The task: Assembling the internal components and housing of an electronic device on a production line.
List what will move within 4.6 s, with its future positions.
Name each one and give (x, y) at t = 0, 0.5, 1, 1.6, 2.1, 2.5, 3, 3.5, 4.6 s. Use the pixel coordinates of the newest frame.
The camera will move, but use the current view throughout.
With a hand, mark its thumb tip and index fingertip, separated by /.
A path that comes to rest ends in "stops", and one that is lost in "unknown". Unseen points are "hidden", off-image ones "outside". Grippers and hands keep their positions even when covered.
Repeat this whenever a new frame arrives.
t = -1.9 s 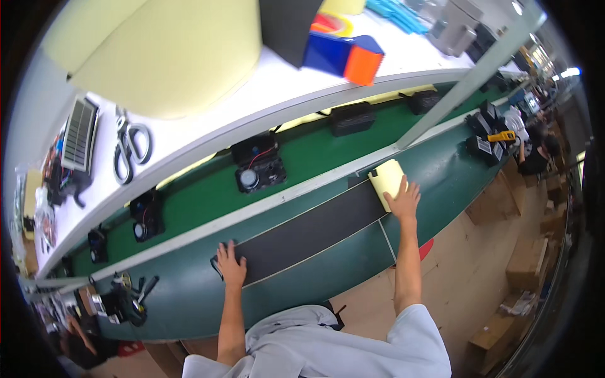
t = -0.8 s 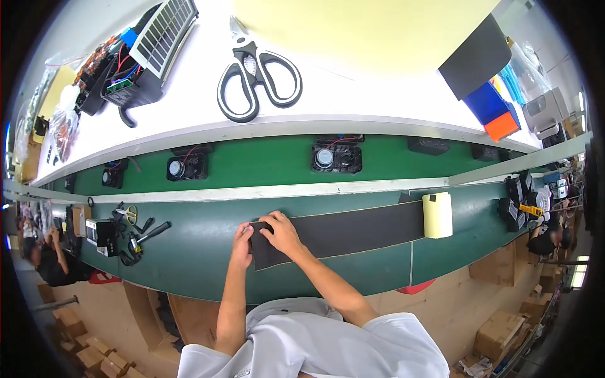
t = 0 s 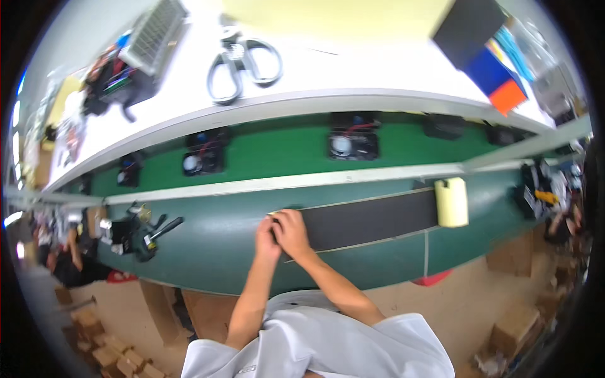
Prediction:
black speaker device housing: (354, 139) (354, 139) (354, 139) (354, 139) (354, 139) (354, 139) (384, 156) (238, 253) (204, 269)
left hand: (269, 216)/(273, 215) (238, 228)/(242, 227) (248, 245)/(246, 238) (223, 231)/(222, 222) (312, 173)/(312, 163) (352, 137)/(349, 130) (337, 162)/(335, 154) (250, 255)/(244, 258) (230, 244)/(228, 236)
right hand: (277, 224)/(275, 216) (286, 220)/(294, 217) (282, 223)/(286, 223) (352, 167)/(354, 171) (364, 143)/(375, 136) (391, 234)/(395, 232) (361, 219)/(363, 209) (265, 238)/(254, 245) (246, 243)/(257, 224)

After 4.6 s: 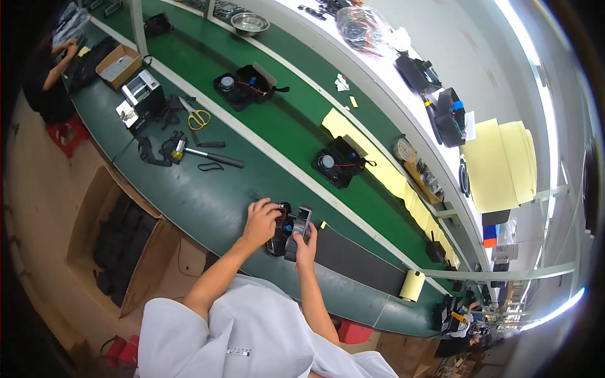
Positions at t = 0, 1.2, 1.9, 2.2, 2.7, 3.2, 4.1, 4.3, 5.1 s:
black speaker device housing: (290, 232) (283, 224) (281, 222) (279, 221) (279, 221) (273, 230) (266, 238) (268, 238) (276, 208)
left hand: (272, 222)/(278, 214) (272, 223)/(266, 210) (263, 217)/(261, 202) (261, 211)/(264, 204) (261, 210)/(261, 209) (265, 220)/(257, 215) (261, 216)/(254, 219) (261, 213)/(254, 216) (249, 194)/(258, 195)
right hand: (296, 231)/(307, 223) (274, 234)/(288, 216) (266, 239)/(286, 218) (267, 240)/(284, 217) (265, 239)/(282, 219) (280, 214)/(287, 213) (274, 233)/(282, 232) (278, 230)/(285, 227) (247, 217)/(274, 187)

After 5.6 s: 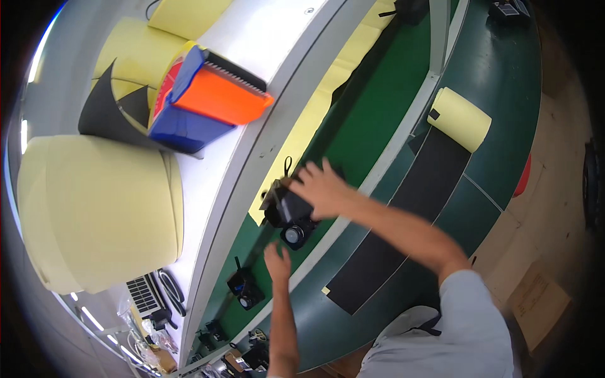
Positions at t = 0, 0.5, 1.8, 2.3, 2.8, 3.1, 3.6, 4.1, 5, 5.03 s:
black speaker device housing: (291, 201) (354, 137) (352, 163) stops
black speaker device housing: (295, 230) (296, 216) (331, 310) (330, 308) (328, 312) (320, 317) (318, 320) (321, 314) (315, 316) (316, 316)
left hand: (284, 250)/(278, 244) (291, 223)/(288, 216) (334, 314)/(338, 318) (336, 313)/(340, 316) (351, 310)/(335, 303) (339, 328)/(317, 321) (322, 335)/(306, 335) (319, 321)/(316, 318) stops
right hand: (315, 211)/(289, 182) (360, 160)/(344, 156) (345, 274)/(345, 271) (340, 304)/(329, 295) (338, 292)/(335, 279) (318, 301)/(320, 306) (307, 319)/(310, 304) (311, 328)/(304, 306) (324, 328)/(298, 318) (324, 328)/(298, 318)

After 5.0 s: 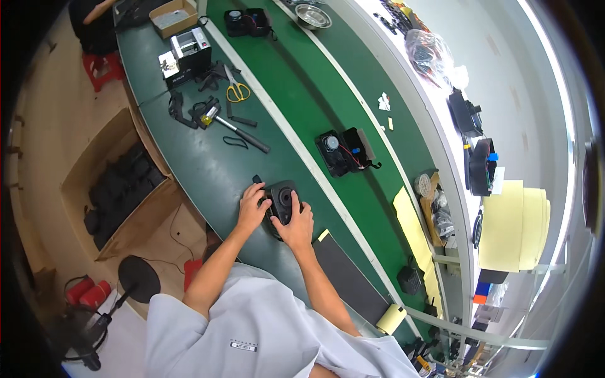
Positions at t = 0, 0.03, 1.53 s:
black speaker device housing: (282, 205) (282, 206) (292, 213)
left hand: (268, 202)/(265, 196) (268, 202)/(265, 196) (279, 208)/(278, 206)
right hand: (273, 220)/(295, 192) (273, 220)/(295, 192) (300, 208)/(316, 200)

